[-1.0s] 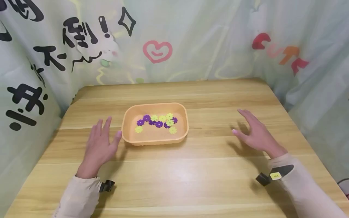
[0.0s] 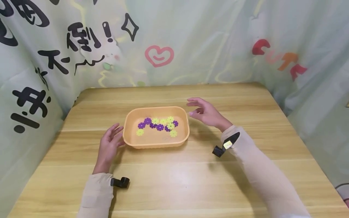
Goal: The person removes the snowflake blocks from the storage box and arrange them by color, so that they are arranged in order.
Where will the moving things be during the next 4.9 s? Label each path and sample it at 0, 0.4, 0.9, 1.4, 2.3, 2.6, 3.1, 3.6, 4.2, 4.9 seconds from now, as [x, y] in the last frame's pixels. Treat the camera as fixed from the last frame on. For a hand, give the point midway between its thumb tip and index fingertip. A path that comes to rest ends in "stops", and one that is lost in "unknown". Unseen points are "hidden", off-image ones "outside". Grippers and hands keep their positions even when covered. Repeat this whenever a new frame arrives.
left hand: [122, 128] [122, 129] [125, 134] stops
right hand: [191, 107] [178, 107] [165, 113] [158, 122] [150, 128] [148, 130] [145, 131] [143, 133] [144, 134] [146, 134]

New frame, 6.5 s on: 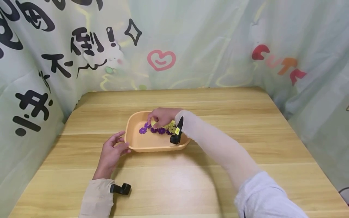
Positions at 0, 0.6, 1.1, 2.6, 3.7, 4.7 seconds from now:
yellow snowflake block: [153, 123] [163, 118] [176, 113] [209, 114] [214, 118] [212, 120]
right hand: [153, 127] [164, 120] [177, 113] [212, 115] [217, 119] [215, 122]

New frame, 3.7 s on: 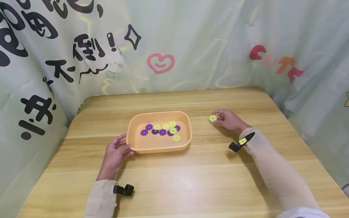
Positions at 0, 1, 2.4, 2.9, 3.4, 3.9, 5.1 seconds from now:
right hand: [216, 119] [215, 122] [206, 117] [197, 116] [188, 114] [177, 117] [161, 126]

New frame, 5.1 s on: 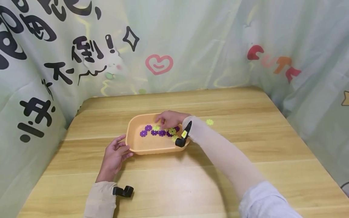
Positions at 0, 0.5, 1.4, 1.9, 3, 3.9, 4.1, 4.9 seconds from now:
yellow snowflake block: [156, 128] [156, 128] [157, 129] [157, 130] [156, 132] [164, 123] [167, 121] [183, 114]
right hand: [160, 127] [157, 129] [158, 133] [159, 133] [162, 132] [164, 121] [168, 120] [185, 112]

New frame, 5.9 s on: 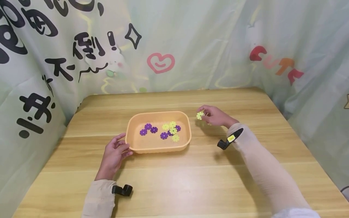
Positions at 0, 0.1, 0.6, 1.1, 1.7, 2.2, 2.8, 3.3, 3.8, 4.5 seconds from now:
yellow snowflake block: [200, 115] [202, 116] [209, 118] [213, 119] [217, 121] [217, 121] [216, 122] [215, 122] hidden hidden
right hand: [203, 115] [204, 115] [211, 117] [216, 119] [221, 121] [220, 122] [219, 123] [217, 122] [211, 118] [199, 114]

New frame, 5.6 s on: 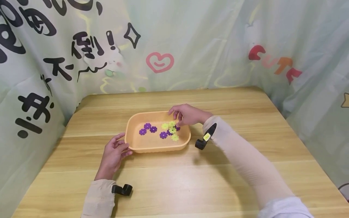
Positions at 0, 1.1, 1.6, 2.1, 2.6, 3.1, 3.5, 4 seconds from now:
yellow snowflake block: [165, 126] hidden [159, 129] [158, 129] [158, 130] [158, 134] [158, 131] [159, 131]
right hand: [175, 121] [162, 128] [160, 126] [161, 131] [162, 132] stops

